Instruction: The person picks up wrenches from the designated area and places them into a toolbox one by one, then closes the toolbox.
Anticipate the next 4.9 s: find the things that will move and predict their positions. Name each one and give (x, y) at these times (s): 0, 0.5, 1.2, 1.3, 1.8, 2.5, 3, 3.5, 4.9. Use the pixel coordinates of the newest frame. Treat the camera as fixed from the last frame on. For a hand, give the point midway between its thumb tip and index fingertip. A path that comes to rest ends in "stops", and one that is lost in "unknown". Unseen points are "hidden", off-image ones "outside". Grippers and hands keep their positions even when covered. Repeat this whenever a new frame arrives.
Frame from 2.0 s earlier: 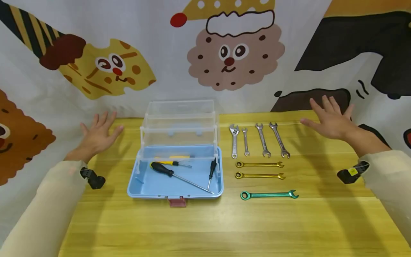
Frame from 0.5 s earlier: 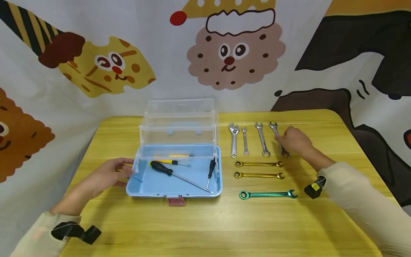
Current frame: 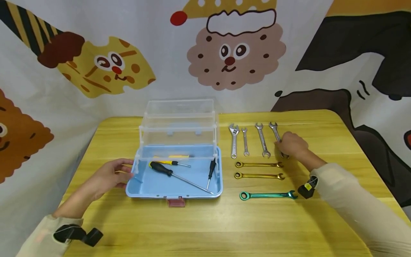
large silver open-end wrench: (279, 139) (278, 140) (281, 132) (281, 132) (281, 130) (275, 115) (259, 104) (236, 94) (182, 99)
right hand: (281, 148) (282, 148) (285, 136) (284, 134) (286, 131) (283, 117) (264, 106) (242, 96) (186, 99)

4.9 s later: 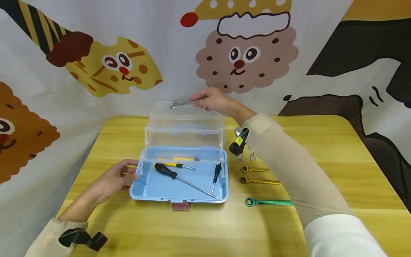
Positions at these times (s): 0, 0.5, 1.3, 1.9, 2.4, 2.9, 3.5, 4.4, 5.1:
large silver open-end wrench: (189, 101) (188, 106) (184, 107) (183, 109) stops
right hand: (193, 102) (199, 107) (200, 105) (202, 107) (201, 104) (211, 105) (244, 119) (267, 145) (280, 157)

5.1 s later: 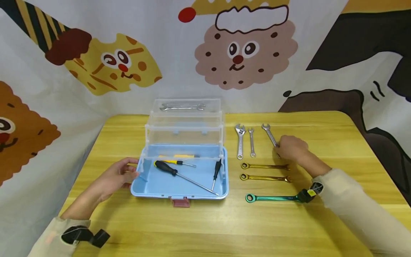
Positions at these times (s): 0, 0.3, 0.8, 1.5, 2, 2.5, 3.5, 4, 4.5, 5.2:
medium silver open-end wrench: (273, 141) (274, 141) (277, 135) (279, 130) (278, 129) (275, 126) (263, 104) (246, 99) (227, 94) (203, 101)
right hand: (280, 153) (280, 153) (281, 147) (283, 131) (283, 130) (280, 126) (267, 105) (252, 99) (231, 94) (207, 100)

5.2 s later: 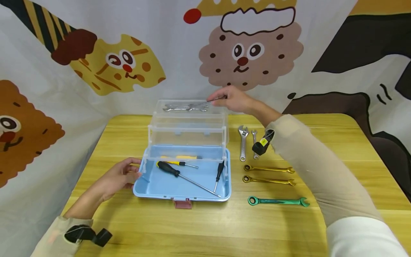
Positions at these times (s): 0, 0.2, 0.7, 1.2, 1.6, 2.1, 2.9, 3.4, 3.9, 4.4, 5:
medium silver open-end wrench: (207, 102) (205, 105) (203, 105) (201, 105) (201, 109) stops
right hand: (211, 101) (209, 104) (212, 100) (215, 100) (216, 107) (217, 108) (217, 108) (226, 112) (244, 123) (253, 139) (261, 150)

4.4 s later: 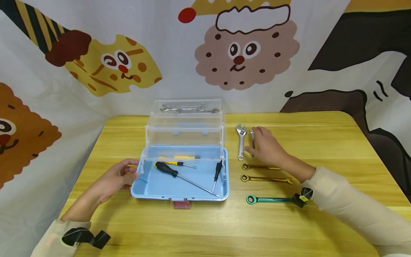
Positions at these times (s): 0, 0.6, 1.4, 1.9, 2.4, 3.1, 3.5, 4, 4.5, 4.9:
small silver open-end wrench: (253, 143) (254, 144) (260, 141) (264, 135) (265, 133) (268, 131) (268, 126) (264, 119) (254, 111) (243, 108)
right hand: (251, 138) (258, 149) (270, 151) (272, 134) (267, 134) (271, 130) (271, 125) (266, 119) (256, 111) (245, 108)

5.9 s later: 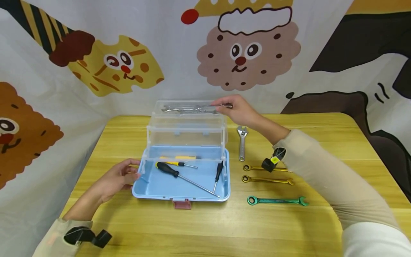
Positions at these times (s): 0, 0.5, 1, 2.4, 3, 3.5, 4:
small silver open-end wrench: (215, 106) (200, 108) (193, 115) (187, 121) stops
right hand: (215, 107) (202, 109) (194, 115) (201, 120) (203, 120) (216, 119) (235, 134)

